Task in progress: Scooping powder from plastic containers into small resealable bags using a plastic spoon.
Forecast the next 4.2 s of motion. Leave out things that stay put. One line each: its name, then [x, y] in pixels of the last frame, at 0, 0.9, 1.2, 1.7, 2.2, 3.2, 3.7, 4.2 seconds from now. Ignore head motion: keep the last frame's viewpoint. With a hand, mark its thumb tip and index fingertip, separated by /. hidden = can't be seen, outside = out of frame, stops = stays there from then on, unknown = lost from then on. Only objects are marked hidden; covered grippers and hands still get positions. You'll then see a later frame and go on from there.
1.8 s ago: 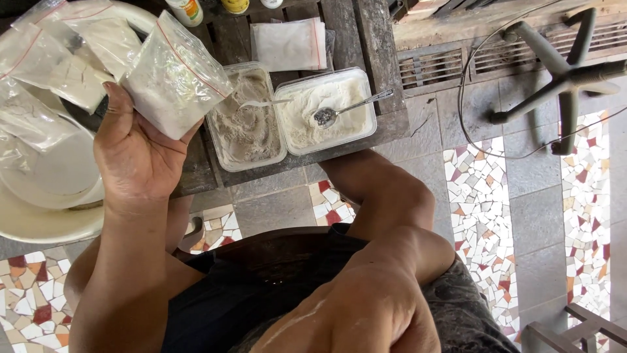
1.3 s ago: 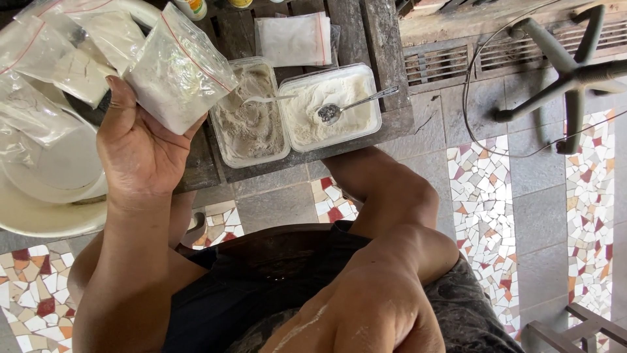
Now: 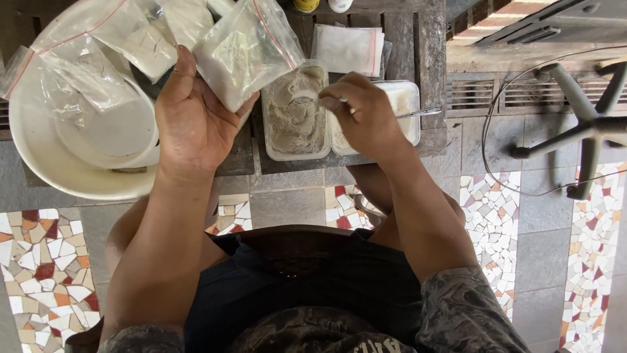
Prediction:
small clear zip bag with red seal: [247, 51] [242, 79] [215, 59] [227, 65] [222, 62] [223, 60] [229, 65] [240, 76]
white plastic spoon: [315, 96] [321, 91] [316, 95] [320, 87] [315, 96] [316, 92] [333, 84] [364, 78]
left hand: [181, 50]/[223, 38] [187, 61]/[219, 64] [160, 51]/[183, 50] [173, 54]/[195, 46] [162, 49]/[193, 48] [161, 52]/[190, 50] [167, 46]/[197, 48] [194, 53]/[220, 64]
right hand: [324, 100]/[322, 100] [345, 82]/[336, 85] [339, 90]/[330, 88] [345, 85]/[337, 84] [342, 88]/[333, 88] [344, 84]/[332, 88] [373, 73]/[356, 78] [439, 70]/[413, 74]

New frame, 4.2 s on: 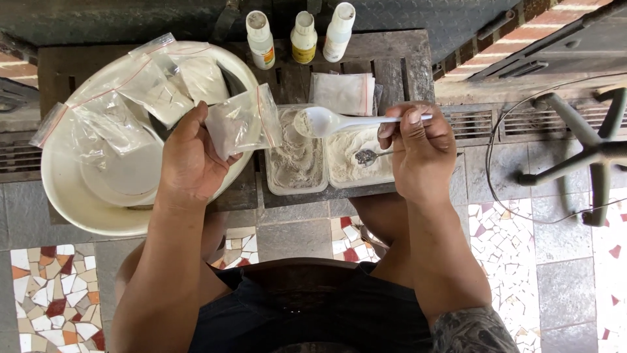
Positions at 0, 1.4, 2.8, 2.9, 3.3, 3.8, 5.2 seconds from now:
small clear zip bag with red seal: [243, 122] [283, 136] [268, 123] [261, 118] [224, 98] [231, 101] [238, 104]
white plastic spoon: [353, 121] [336, 129] [342, 118] [350, 114] [309, 145] [319, 134] [326, 126]
left hand: [202, 105]/[225, 112] [236, 114]/[266, 125] [228, 111]/[259, 115] [215, 106]/[246, 113] [173, 94]/[209, 95] [175, 92]/[214, 91] [182, 95]/[218, 97]
right hand: [418, 113]/[396, 117] [380, 125]/[359, 125] [392, 120]/[383, 127] [406, 114]/[391, 119] [337, 132]/[328, 137] [346, 122]/[334, 126] [353, 119]/[343, 122]

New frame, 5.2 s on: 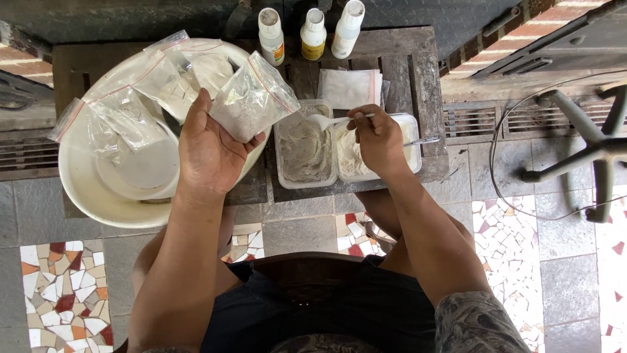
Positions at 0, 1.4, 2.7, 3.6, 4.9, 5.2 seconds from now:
small clear zip bag with red seal: [253, 98] [276, 119] [294, 127] [262, 103] stops
white plastic spoon: [335, 121] [366, 106] [338, 119] [319, 128] [332, 140] [334, 138]
left hand: [201, 88]/[234, 91] [237, 99]/[257, 113] [253, 110]/[283, 120] [214, 93]/[245, 102] [216, 95]/[252, 99] [217, 95]/[252, 101]
right hand: [362, 114]/[351, 117] [419, 95]/[397, 100] [370, 116]/[355, 118] [344, 125]/[334, 124] [357, 124]/[346, 129] [362, 121]/[349, 125]

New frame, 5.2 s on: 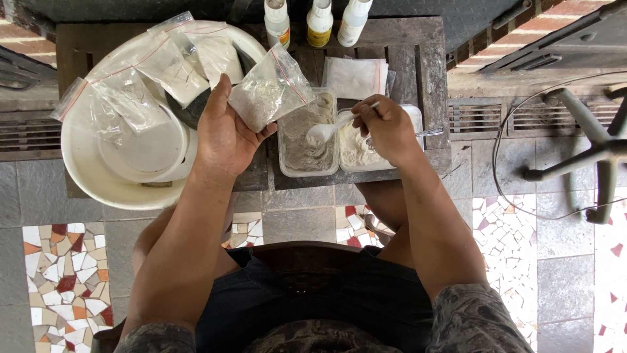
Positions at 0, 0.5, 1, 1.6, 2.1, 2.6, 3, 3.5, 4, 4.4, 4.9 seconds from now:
small clear zip bag with red seal: [269, 89] [278, 98] [291, 112] [290, 110] [296, 113] [301, 117] [299, 112] [289, 103] [286, 103] [290, 102] [300, 114]
white plastic spoon: [337, 126] [382, 92] [377, 94] [378, 93] [363, 99] [353, 106] [356, 101] [361, 87] [360, 95] [368, 85] [352, 104]
left hand: [221, 76]/[256, 85] [235, 82]/[261, 92] [253, 88]/[277, 103] [250, 87]/[277, 99] [258, 90]/[282, 101] [263, 95]/[290, 108] [262, 93]/[278, 103] [253, 90]/[263, 96] [251, 89]/[262, 97] [251, 89]/[271, 97] [260, 92]/[287, 103]
right hand: [366, 109]/[353, 114] [437, 75]/[418, 81] [429, 77]/[409, 85] [426, 78]/[413, 83] [403, 85]/[394, 94] [381, 100]/[367, 103] [391, 94]/[378, 98] [407, 93]/[397, 93] [392, 97]/[387, 95] [408, 81]/[402, 84] [383, 102]/[377, 104]

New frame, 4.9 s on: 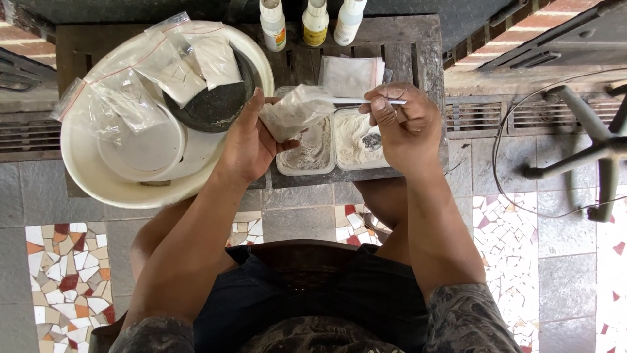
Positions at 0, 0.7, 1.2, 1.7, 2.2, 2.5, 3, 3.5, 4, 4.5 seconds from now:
small clear zip bag with red seal: [296, 112] [281, 92] [303, 109] [312, 112] [313, 117] [321, 118] [332, 114] [332, 121] [323, 115] [310, 108]
white plastic spoon: [347, 101] [320, 121] hidden hidden hidden hidden hidden hidden hidden hidden
left hand: [256, 90]/[283, 101] [239, 79]/[272, 86] [293, 115]/[293, 103] [302, 118]/[304, 110] [306, 137]/[309, 125] [319, 159]/[321, 137] [320, 150]/[323, 146] [308, 126]/[317, 127] [300, 123]/[313, 112] [279, 104]/[293, 100]
right hand: [377, 99]/[371, 101] [337, 115]/[336, 114] [332, 113]/[338, 100] [338, 98]/[343, 110] [334, 101]/[339, 113] [344, 96]/[345, 109] [349, 106]/[355, 115] [334, 117]/[342, 122] [347, 99]/[344, 111] [348, 100]/[349, 107]

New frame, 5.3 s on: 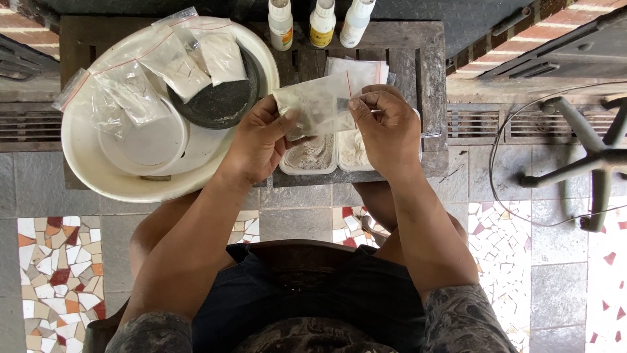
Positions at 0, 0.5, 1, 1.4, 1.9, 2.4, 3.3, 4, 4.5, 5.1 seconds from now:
small clear zip bag with red seal: [316, 105] [308, 97] [290, 84] [285, 80] [287, 82] [286, 83] [278, 85] [289, 99] [300, 104] [305, 107]
white plastic spoon: hidden hidden [319, 120] [325, 110] [332, 104] [331, 107] [388, 91] [383, 90] [364, 96] [358, 94]
left hand: [295, 115]/[297, 101] [263, 90]/[282, 84] [239, 76]/[263, 70] [231, 74]/[258, 67] [236, 77]/[259, 71] [235, 75]/[261, 69] [232, 73]/[255, 74] [247, 81]/[268, 85] [253, 83]/[286, 87] [258, 86]/[292, 94]
right hand: [356, 102]/[354, 108] [368, 88]/[363, 88] [343, 109]/[344, 106] [345, 105]/[340, 109] [347, 102]/[345, 99] [346, 103]/[342, 103] [446, 78]/[430, 90] [433, 77]/[418, 85] [402, 88]/[389, 95] [393, 90]/[386, 92]

